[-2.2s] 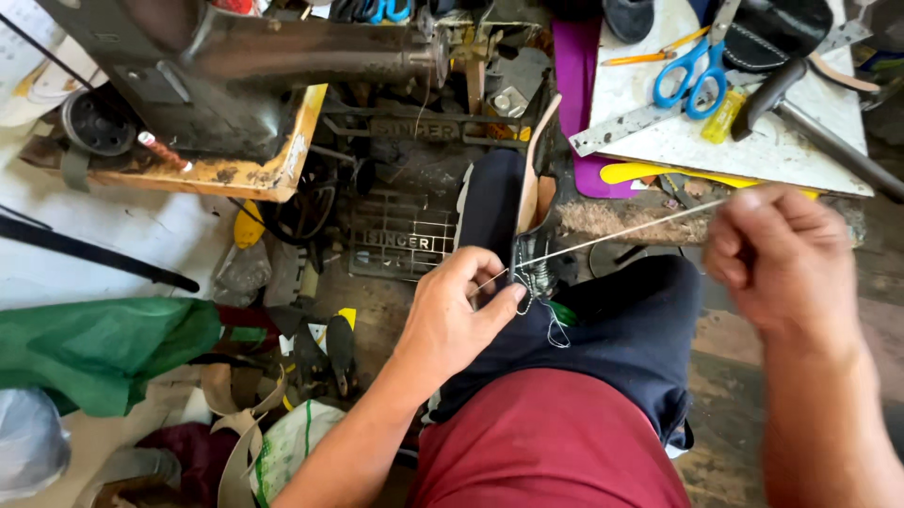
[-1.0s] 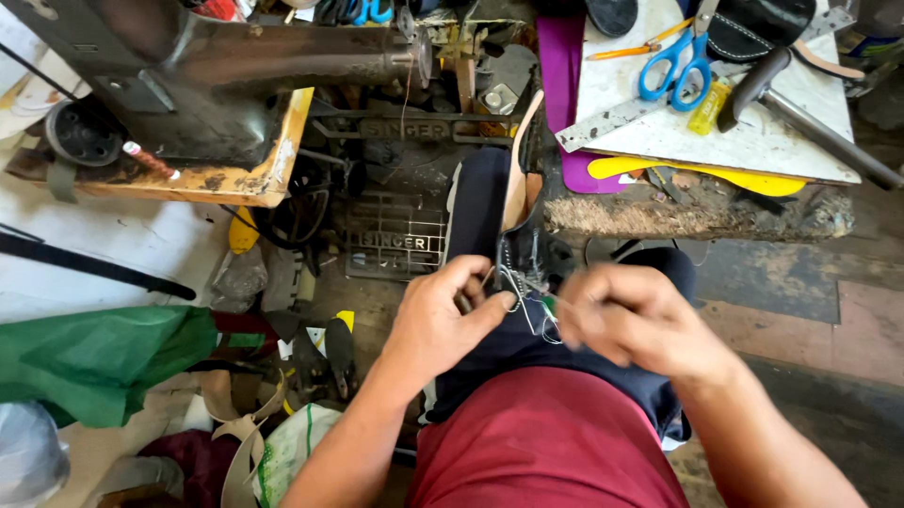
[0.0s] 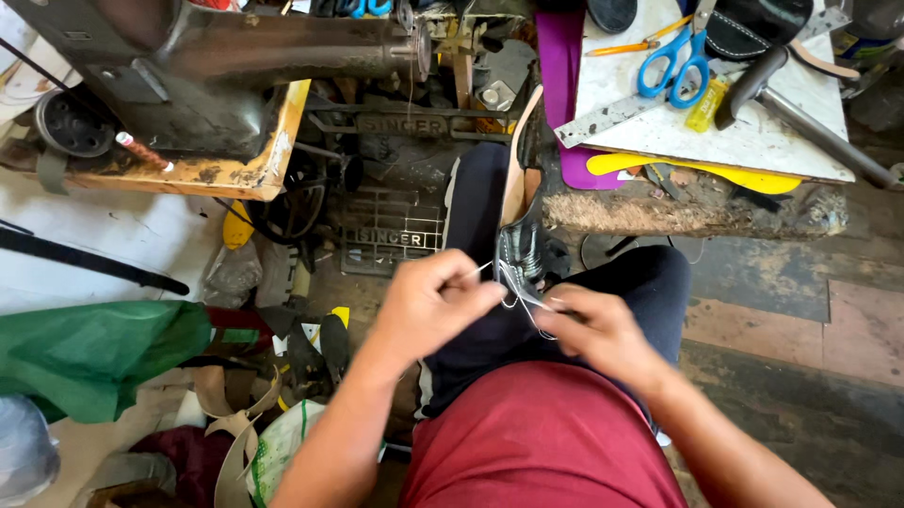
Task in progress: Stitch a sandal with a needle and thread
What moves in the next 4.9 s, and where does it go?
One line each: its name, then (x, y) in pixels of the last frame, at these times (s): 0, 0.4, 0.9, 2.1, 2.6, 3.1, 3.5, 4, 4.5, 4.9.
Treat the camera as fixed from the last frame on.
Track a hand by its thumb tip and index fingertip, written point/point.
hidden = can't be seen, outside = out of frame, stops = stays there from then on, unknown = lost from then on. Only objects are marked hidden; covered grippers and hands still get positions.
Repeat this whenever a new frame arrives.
white stitching thread: (518, 291) (526, 273) (500, 267) (516, 255) (517, 257) (530, 268) (515, 274) (511, 263) (502, 267) (496, 269)
dark-handled stitching awl needle: hidden (725, 315) (528, 281) hidden hidden hidden hidden (538, 264) hidden hidden
left hand: (490, 288)/(470, 296) (343, 256)/(334, 269) (477, 277)/(486, 248) (492, 262)/(479, 259) (486, 265)/(428, 270) (425, 245)/(419, 253) (411, 269)/(433, 239) (493, 281)/(491, 248) (500, 286)/(495, 251) (495, 289)/(489, 252)
right hand: (540, 320)/(536, 324) (700, 327)/(696, 334) (515, 285)/(512, 264) (503, 276)/(538, 256) (501, 276)/(534, 262) (621, 292)/(622, 276) (661, 269)/(656, 246) (519, 270)/(503, 264) (520, 272)/(510, 267) (510, 277)/(503, 268)

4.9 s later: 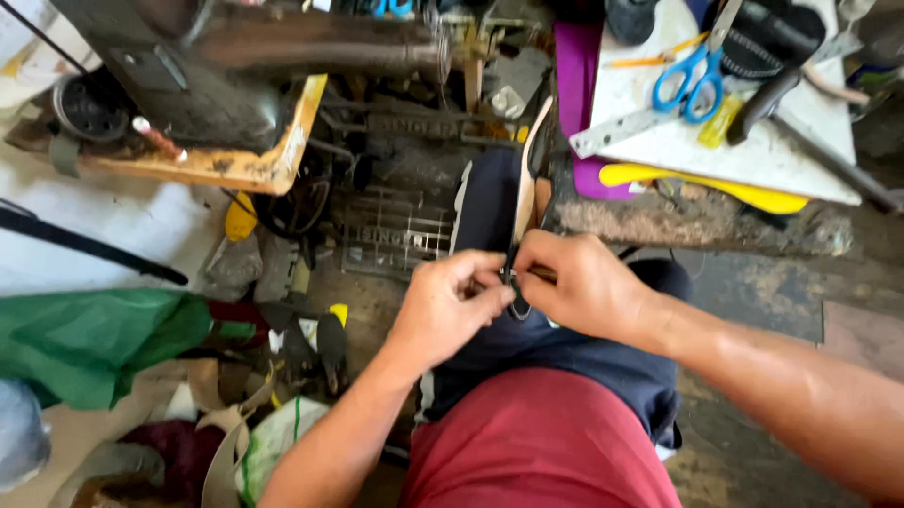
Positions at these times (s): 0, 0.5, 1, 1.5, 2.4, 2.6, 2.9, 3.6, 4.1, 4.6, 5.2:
white stitching thread: (510, 277) (506, 275) (425, 267) (505, 277) (561, 253) (581, 249) (506, 273) (515, 279) (531, 283) (517, 276) (546, 270)
dark-handled stitching awl needle: hidden hidden hidden hidden hidden (765, 250) (690, 267) (541, 301) (683, 329) (590, 300) (625, 279)
left hand: (509, 296)/(505, 260) (492, 285)/(497, 281) (283, 225)/(300, 228) (501, 291)/(510, 273) (504, 293)/(486, 275) (499, 290)/(480, 300) (362, 252)/(359, 259) (497, 305)/(497, 268) (384, 269)/(388, 266) (480, 283)/(492, 258) (453, 258)/(459, 277)
right hand: (524, 285)/(517, 275) (527, 284)/(523, 280) (528, 283)/(519, 290) (523, 279)/(518, 291) (682, 215)/(686, 227) (760, 202)/(761, 225) (572, 304)/(572, 313) (524, 282)/(521, 281) (668, 335)/(661, 338) (576, 296)/(565, 285) (623, 269)/(604, 273)

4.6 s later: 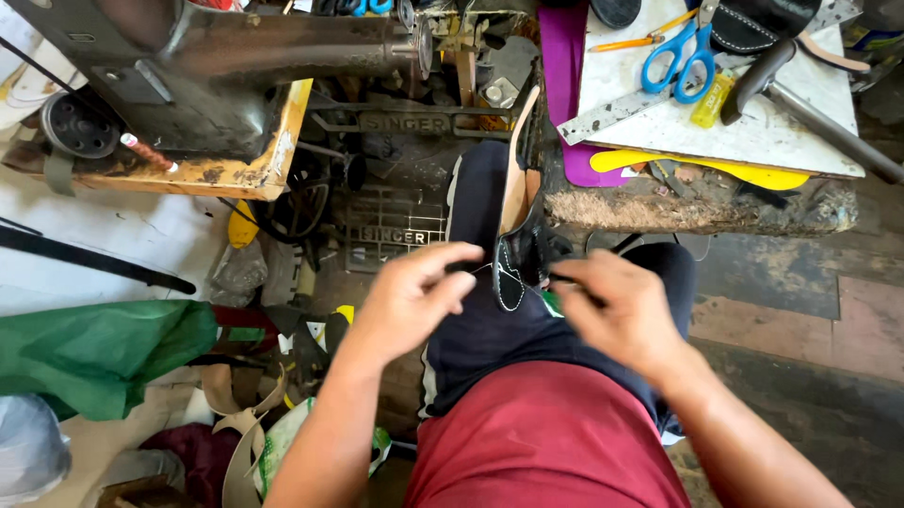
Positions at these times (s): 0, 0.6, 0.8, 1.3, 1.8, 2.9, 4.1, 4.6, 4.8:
white stitching thread: (501, 270) (525, 262) (515, 264) (513, 259) (512, 261) (510, 262) (487, 275) (450, 285) (492, 281)
dark-handled stitching awl needle: (579, 289) (607, 268) (575, 250) hidden hidden (542, 262) hidden hidden hidden
left hand: (465, 278)/(476, 252) (430, 255)/(438, 274) (470, 267)/(475, 251) (487, 268)/(467, 271) (486, 267)/(445, 274) (500, 291)/(495, 251) (479, 297)/(478, 286) (385, 249)/(395, 234) (477, 278)/(491, 261)
right hand: (565, 286)/(553, 275) (603, 258)/(585, 262) (539, 261)/(538, 253) (496, 285)/(532, 262) (498, 284)/(528, 266) (519, 270)/(505, 265) (512, 263)/(518, 279) (511, 274)/(506, 291) (513, 275)/(508, 290)

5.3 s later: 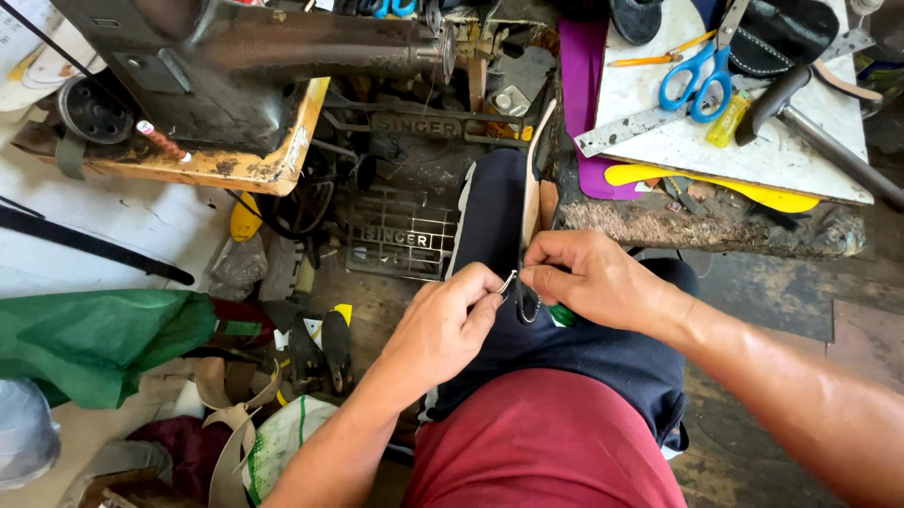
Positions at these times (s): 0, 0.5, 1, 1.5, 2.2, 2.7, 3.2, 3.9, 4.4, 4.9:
white stitching thread: (507, 281) (513, 272) (566, 260) (517, 279) (517, 283) (519, 277) (551, 295) (509, 271) (538, 279) (556, 263)
dark-handled stitching awl needle: hidden hidden hidden hidden (540, 296) (580, 313) (569, 303) (555, 290) (604, 290) (624, 268)
left hand: (498, 299)/(505, 296) (531, 293)/(509, 264) (451, 276)/(436, 292) (355, 256)/(353, 255) (503, 305)/(509, 279) (442, 274)/(452, 272) (400, 270)/(410, 244) (486, 256)/(495, 254) (456, 244)/(463, 264) (514, 277)/(510, 262)
right hand: (527, 276)/(525, 285) (547, 260)/(546, 265) (715, 227)/(712, 260) (551, 324)/(554, 328) (523, 274)/(523, 277) (571, 317)/(594, 315) (716, 330)/(700, 316) (532, 291)/(529, 292) (583, 299)/(572, 281) (605, 248)/(601, 270)

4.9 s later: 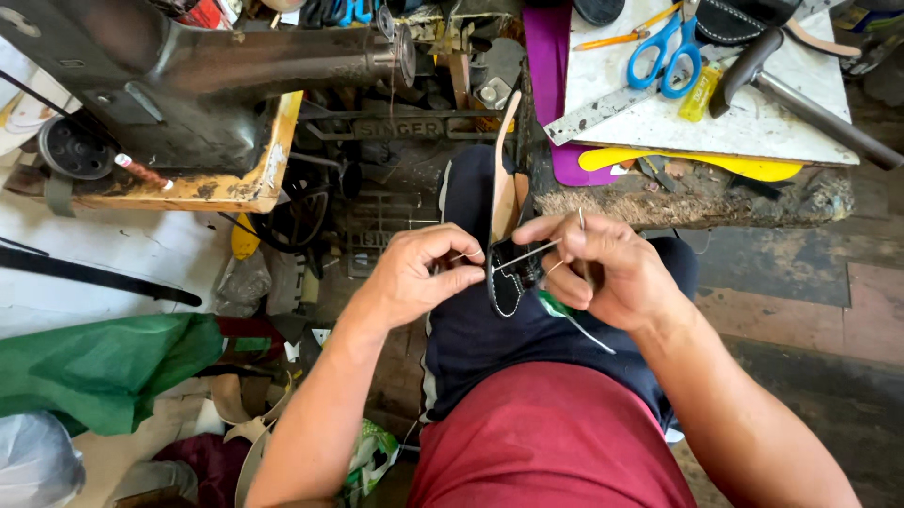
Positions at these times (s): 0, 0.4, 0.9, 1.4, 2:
white stitching thread: (525, 257) (506, 265) (499, 264) (500, 265) (508, 279)
dark-handled stitching awl needle: (589, 257) (564, 248) hidden hidden (631, 265)
left hand: (486, 274)/(481, 260) (484, 269)/(471, 266) (479, 267)/(449, 277) (475, 264)/(437, 274) (432, 272)/(440, 259)
right hand: (568, 238)/(566, 261) (525, 257)/(524, 252) (489, 290)/(513, 265) (493, 293)/(508, 269) (605, 276)/(592, 244)

